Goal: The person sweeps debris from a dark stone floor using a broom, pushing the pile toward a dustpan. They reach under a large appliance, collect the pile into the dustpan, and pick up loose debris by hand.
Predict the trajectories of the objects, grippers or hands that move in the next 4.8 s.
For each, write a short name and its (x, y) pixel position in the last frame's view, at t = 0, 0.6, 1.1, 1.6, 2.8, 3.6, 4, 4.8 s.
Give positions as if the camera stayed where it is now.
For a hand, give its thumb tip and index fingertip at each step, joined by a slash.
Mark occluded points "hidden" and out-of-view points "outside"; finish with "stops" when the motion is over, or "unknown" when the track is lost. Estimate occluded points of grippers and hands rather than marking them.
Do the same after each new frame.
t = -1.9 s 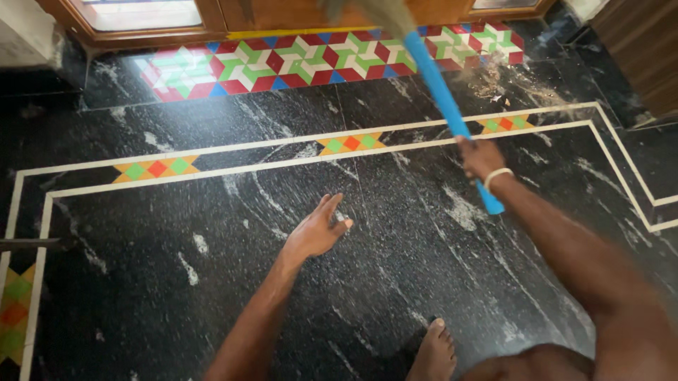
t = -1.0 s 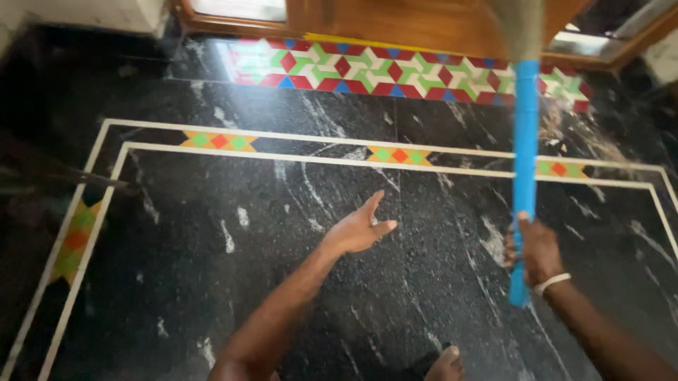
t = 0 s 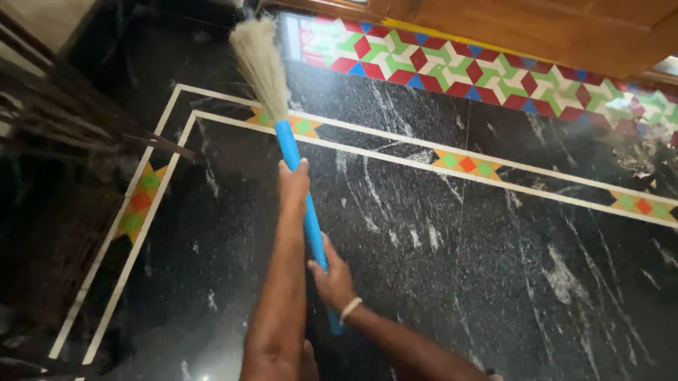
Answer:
grass broom with blue handle: (289, 148) (283, 128) (284, 135) (386, 148) (291, 112) (365, 109) (361, 121) (298, 147)
left hand: (304, 162)/(294, 162) (294, 165)/(280, 161) (293, 159)/(287, 156) (307, 160)/(290, 152) (284, 150)/(260, 138) (292, 151)/(271, 137) (295, 152)/(275, 139) (290, 159)/(270, 149)
right hand: (315, 258)/(321, 229) (309, 208)/(312, 186) (303, 242)/(317, 215) (356, 245)/(378, 222) (291, 196)/(308, 177) (341, 208)/(362, 185) (348, 223)/(368, 196) (309, 259)/(323, 228)

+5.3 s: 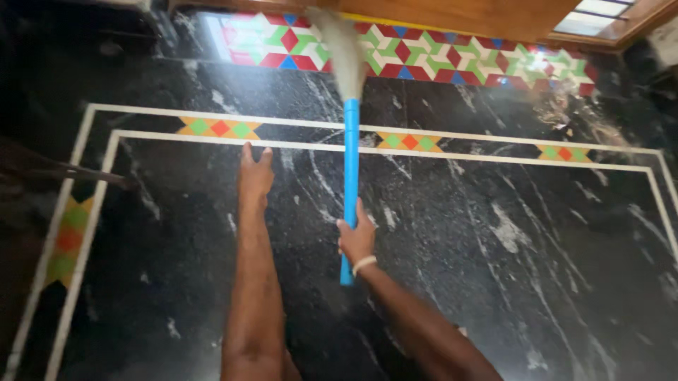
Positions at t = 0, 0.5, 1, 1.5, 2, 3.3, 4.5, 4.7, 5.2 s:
grass broom with blue handle: (352, 127) (278, 158) (441, 144) (366, 207) (444, 196) (528, 233) (336, 160) (270, 120) (190, 119)
left hand: (268, 151)/(248, 146) (254, 154)/(236, 143) (323, 198)/(302, 180) (319, 200)/(298, 186) (331, 248)/(311, 205) (322, 242)/(301, 198) (369, 244)/(369, 246) (330, 228)/(330, 230) (213, 178)/(213, 175)
right hand: (339, 221)/(357, 196) (313, 248)/(322, 220) (439, 249)/(457, 221) (430, 300)/(435, 287) (486, 308)/(492, 304) (597, 331)/(613, 332) (369, 287)/(367, 263) (334, 281)/(343, 236) (343, 296)/(342, 280)

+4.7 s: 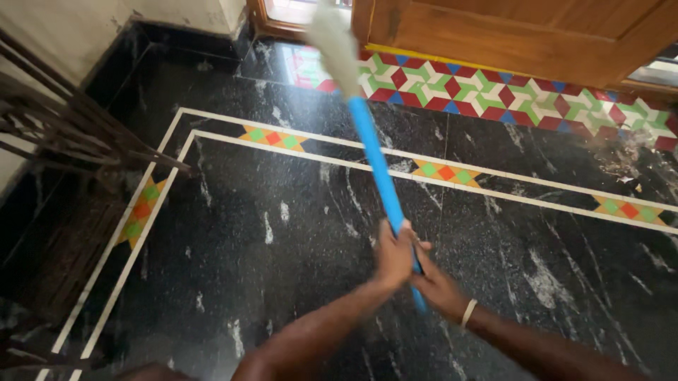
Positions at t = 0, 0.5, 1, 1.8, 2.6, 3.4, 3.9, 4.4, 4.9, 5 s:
grass broom with blue handle: (366, 127) (297, 127) (266, 119) (214, 92) (186, 91) (192, 110) (165, 115) (259, 138) (287, 142) (316, 133)
left hand: (406, 225)/(404, 228) (307, 175)/(306, 174) (284, 163)/(277, 157) (255, 139)/(240, 133) (225, 153)/(206, 138) (247, 171)/(223, 157) (205, 168)/(201, 162) (308, 202)/(284, 193) (304, 201)/(296, 200) (325, 203)/(316, 201)
right hand: (408, 270)/(417, 235) (410, 292)/(410, 280) (408, 310)/(403, 298) (409, 341)/(401, 322) (403, 329)/(392, 319) (416, 338)/(402, 322) (410, 340)/(399, 327) (356, 234)/(357, 221) (306, 240)/(298, 235) (321, 253)/(315, 249)

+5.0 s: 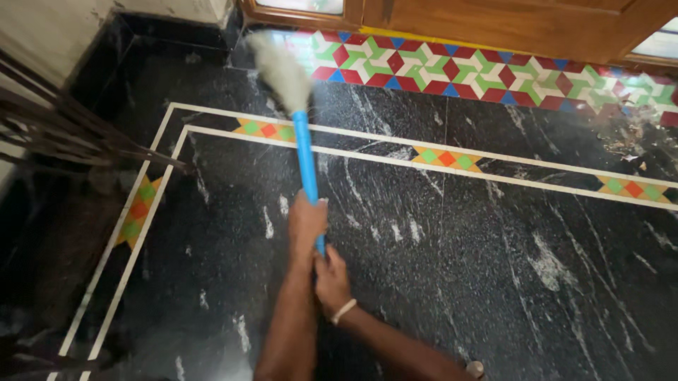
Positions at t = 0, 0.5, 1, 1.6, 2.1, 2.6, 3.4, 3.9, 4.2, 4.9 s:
grass broom with blue handle: (302, 134) (246, 146) (258, 145) (273, 121) (397, 141) (346, 186) (376, 172) (548, 176) (454, 179) (476, 213)
left hand: (318, 204)/(309, 203) (274, 196)/(246, 174) (284, 191)/(257, 171) (292, 176)/(277, 165) (410, 185)/(398, 168) (389, 238)/(356, 219) (407, 255)/(390, 221) (409, 251)/(392, 218) (405, 253)/(389, 221) (405, 249)/(392, 215)
right hand: (317, 255)/(311, 251) (275, 233)/(271, 239) (287, 230)/(284, 233) (296, 242)/(294, 236) (389, 249)/(397, 248) (418, 273)/(420, 270) (444, 255)/(450, 256) (551, 291)/(556, 300) (506, 280)/(513, 285) (531, 342)/(535, 354)

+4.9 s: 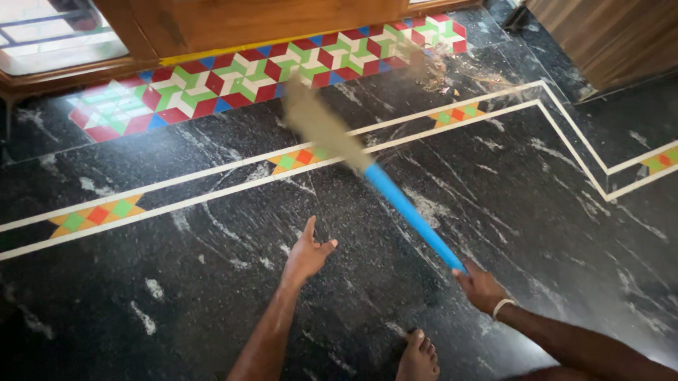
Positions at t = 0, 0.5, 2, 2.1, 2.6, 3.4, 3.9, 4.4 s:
grass broom with blue handle: (380, 180) (445, 119) (382, 143) (409, 134) (342, 174) (365, 154) (386, 183) (400, 174)
left hand: (335, 243)/(310, 216) (330, 250)/(306, 221) (335, 250)/(315, 217) (339, 248)/(321, 215) (344, 241)/(321, 195) (334, 263)/(309, 211) (392, 236)/(367, 203) (420, 236)/(389, 198)
right hand: (461, 267)/(467, 274) (493, 204)/(503, 205) (459, 202)/(473, 207) (475, 203)/(491, 213) (435, 233)/(446, 241) (436, 200)/(444, 209) (463, 232)/(465, 234) (463, 224)/(468, 221)

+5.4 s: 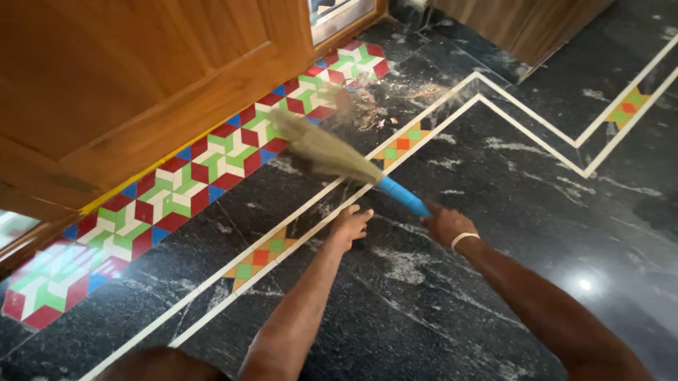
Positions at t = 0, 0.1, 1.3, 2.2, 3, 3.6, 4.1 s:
grass broom with blue handle: (389, 186) (404, 176) (405, 190) (381, 190) (339, 133) (342, 122) (445, 163)
left hand: (372, 212)/(360, 207) (375, 219)/(359, 210) (353, 242)/(336, 222) (351, 245)/(339, 227) (351, 249)/(340, 232) (352, 244)/(336, 228) (354, 250)/(341, 232)
right hand: (421, 219)/(426, 200) (428, 209)/(433, 189) (426, 231)/(433, 206) (392, 234)/(403, 212) (336, 161)/(342, 151) (337, 150)/(339, 146) (430, 217)/(432, 218)

